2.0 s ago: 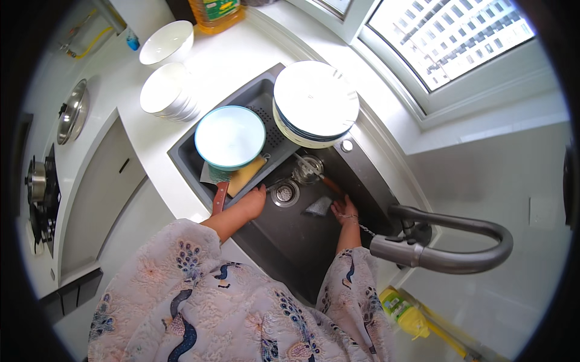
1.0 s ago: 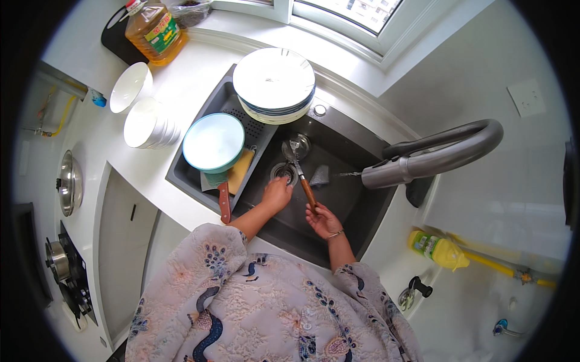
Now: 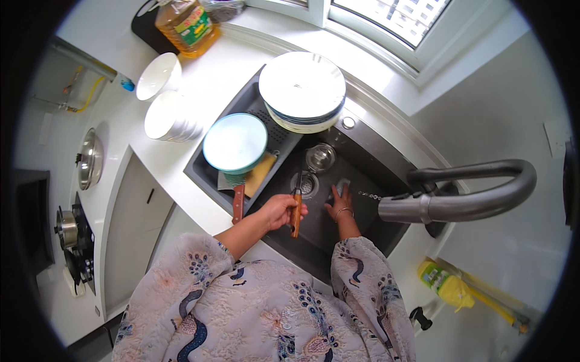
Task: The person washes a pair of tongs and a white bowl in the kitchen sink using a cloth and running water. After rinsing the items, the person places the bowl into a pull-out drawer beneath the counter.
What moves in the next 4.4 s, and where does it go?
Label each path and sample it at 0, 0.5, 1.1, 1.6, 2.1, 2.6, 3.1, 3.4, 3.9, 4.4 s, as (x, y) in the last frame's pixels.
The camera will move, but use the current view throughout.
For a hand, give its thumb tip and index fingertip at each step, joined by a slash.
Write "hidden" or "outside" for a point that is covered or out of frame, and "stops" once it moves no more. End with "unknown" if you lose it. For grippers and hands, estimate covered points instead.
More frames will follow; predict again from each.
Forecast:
metal spatula with wooden handle: (299, 186) (328, 208) (329, 219) (331, 225) (333, 215) (318, 207) (331, 215) (331, 222) (320, 221) (303, 208)
gray dishcloth: (342, 187) (374, 197) (364, 177) (373, 176) (372, 188) (356, 184) (374, 193) (361, 179) (366, 185) (359, 187)
left hand: (294, 202)/(300, 201) (312, 221)/(318, 229) (308, 229)/(316, 240) (307, 235)/(316, 246) (310, 226)/(318, 238) (302, 223)/(309, 230) (314, 228)/(322, 237) (311, 233)/(324, 244) (298, 235)/(308, 245) (291, 226)/(300, 234)
right hand: (328, 206)/(333, 185) (377, 201)/(379, 204) (355, 189)/(357, 179) (379, 183)/(384, 178) (380, 190)/(383, 190) (367, 181)/(362, 189) (380, 186)/(379, 189) (364, 184)/(382, 175) (377, 180)/(385, 173) (367, 177)/(371, 175)

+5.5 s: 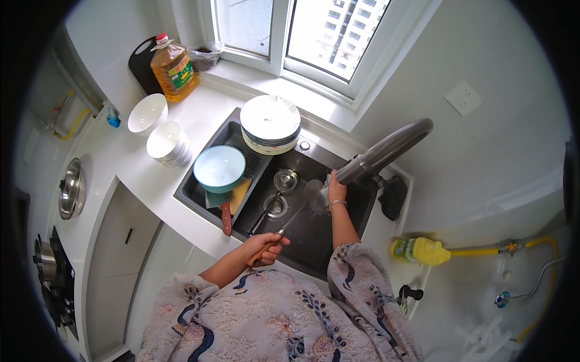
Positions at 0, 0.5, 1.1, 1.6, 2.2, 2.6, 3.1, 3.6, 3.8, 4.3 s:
metal spatula with wooden handle: (292, 220) (304, 215) (299, 214) (297, 214) (302, 220) (299, 223) (303, 222) (297, 223) (297, 226) (292, 216)
gray dishcloth: (322, 198) (335, 192) (305, 202) (294, 208) (313, 201) (315, 200) (336, 194) (318, 188) (314, 190) (312, 189)
left hand: (278, 235)/(287, 243) (288, 226)/(298, 234) (288, 222)/(298, 231) (288, 217)/(298, 227) (288, 242)/(282, 237) (280, 244)/(282, 235) (273, 245)/(276, 237) (270, 246)/(275, 235) (275, 247)/(279, 234) (275, 244)/(276, 230)
right hand: (336, 170)/(330, 178) (336, 189)/(343, 178) (305, 206)/(306, 198) (304, 216)/(302, 207) (318, 208)/(315, 204) (322, 210)/(318, 205) (339, 201)/(339, 195) (324, 193)/(322, 186) (315, 198)/(314, 192) (317, 200)/(316, 192)

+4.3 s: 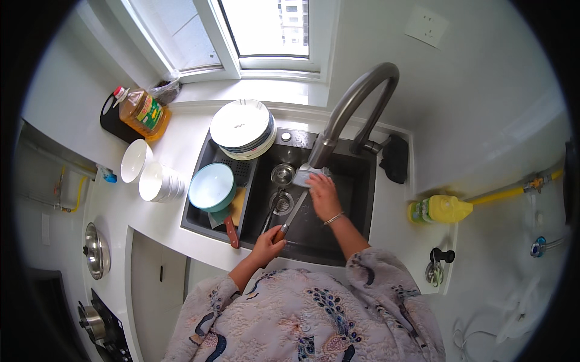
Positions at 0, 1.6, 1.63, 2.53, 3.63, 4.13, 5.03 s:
metal spatula with wooden handle: (295, 210) (294, 209) (292, 211) (295, 209) (293, 180) (289, 176) (299, 188)
gray dishcloth: (307, 176) (316, 175) (315, 179) (329, 174) (331, 167) (309, 187) (344, 170)
left hand: (285, 243)/(284, 228) (282, 242)/(280, 226) (281, 242)/(279, 226) (268, 236)/(272, 222) (259, 195)/(253, 189) (258, 194)/(252, 189) (270, 204)/(264, 197)
right hand: (315, 187)/(312, 179) (322, 190)/(318, 181) (321, 192)/(317, 183) (331, 176)/(328, 169) (332, 177)/(331, 167) (320, 200)/(316, 190) (348, 186)/(349, 175)

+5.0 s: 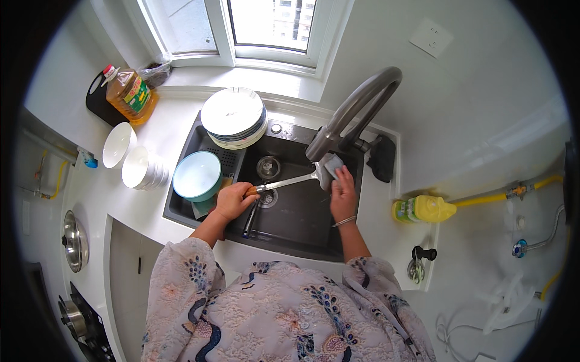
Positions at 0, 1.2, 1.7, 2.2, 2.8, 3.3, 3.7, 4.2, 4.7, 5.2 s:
metal spatula with wooden handle: (287, 182) (283, 190) (288, 206) (282, 196) (268, 195) (296, 184) (314, 165) (330, 172) (273, 184) (272, 184)
gray dishcloth: (333, 166) (317, 169) (311, 164) (331, 187) (319, 186) (350, 168) (368, 189) (378, 199) (321, 188) (305, 176)
left hand: (257, 196)/(251, 189) (258, 201)/(260, 216) (264, 212)/(263, 228) (253, 206)/(256, 222) (241, 211)/(245, 223) (266, 194)/(269, 202) (282, 163)/(282, 160) (311, 178)/(312, 166) (241, 204)/(236, 203) (247, 210)/(255, 214)
right hand: (336, 182)/(338, 171) (324, 179)/(325, 169) (317, 174)/(316, 166) (333, 172)/(327, 171) (317, 169)/(315, 169) (350, 166)/(351, 164) (371, 174)/(373, 173) (382, 186)/(385, 184) (327, 173)/(324, 174) (309, 163)/(309, 161)

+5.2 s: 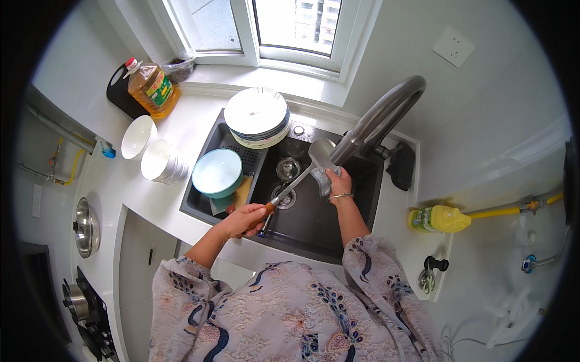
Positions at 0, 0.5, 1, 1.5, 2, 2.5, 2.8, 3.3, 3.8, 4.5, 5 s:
metal spatula with wooden handle: (293, 185) (302, 195) (301, 198) (301, 206) (300, 214) (301, 205) (303, 203) (298, 208) (300, 202) (299, 196) (293, 210)
gray dishcloth: (324, 179) (332, 187) (335, 181) (342, 173) (317, 193) (338, 179) (329, 187) (341, 180) (349, 186) (354, 178) (342, 198)
left hand: (266, 210)/(273, 214) (272, 218)/(281, 226) (276, 223)/(285, 230) (275, 227)/(283, 234) (270, 226)/(271, 232) (274, 228)/(280, 231) (281, 230)/(287, 231) (271, 230)/(281, 237) (271, 235)/(271, 219) (265, 223)/(265, 209) (260, 236)/(260, 223)
right hand: (329, 167)/(329, 165) (344, 168)/(342, 175) (343, 172)/(341, 165) (338, 176)/(341, 180) (326, 196)/(325, 189) (337, 173)/(336, 175) (334, 178)/(330, 178) (342, 173)/(339, 178) (353, 181)/(346, 180) (353, 178)/(350, 177) (342, 192)/(339, 193)

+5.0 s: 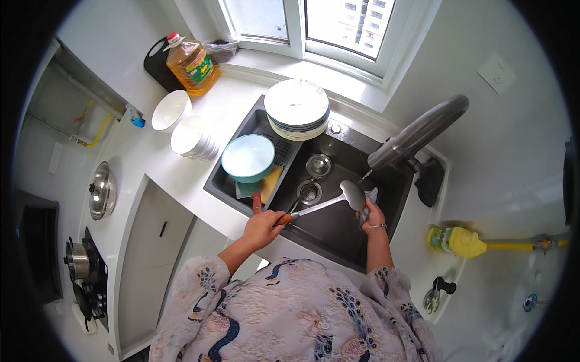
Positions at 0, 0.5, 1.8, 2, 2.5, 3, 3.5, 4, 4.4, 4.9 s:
metal spatula with wooden handle: (317, 207) (241, 179) (255, 152) stops
steel ladle with dark handle: (304, 193) (304, 193) (304, 187) (305, 188) (316, 193) (323, 194) (329, 203) (318, 200) (322, 200) (331, 204)
gray dishcloth: (367, 203) (364, 202) (363, 187) (362, 190) (363, 176) (345, 186) (375, 186) (372, 176) (341, 195) (365, 187)
left hand: (281, 227)/(283, 214) (231, 216)/(224, 206) (296, 208)/(294, 205) (292, 208)/(291, 203) (292, 217)/(294, 206) (294, 205)/(297, 197) (307, 223)/(309, 213) (290, 219)/(293, 210) (291, 207)/(298, 200) (311, 226)/(311, 215)
right hand: (368, 197)/(364, 198) (368, 195)/(363, 195) (369, 185)/(363, 181) (370, 186)/(364, 183) (363, 181)/(374, 171) (359, 185)/(357, 181) (370, 183)/(370, 183) (366, 182)/(370, 177) (355, 193)/(353, 192) (369, 181)/(362, 182)

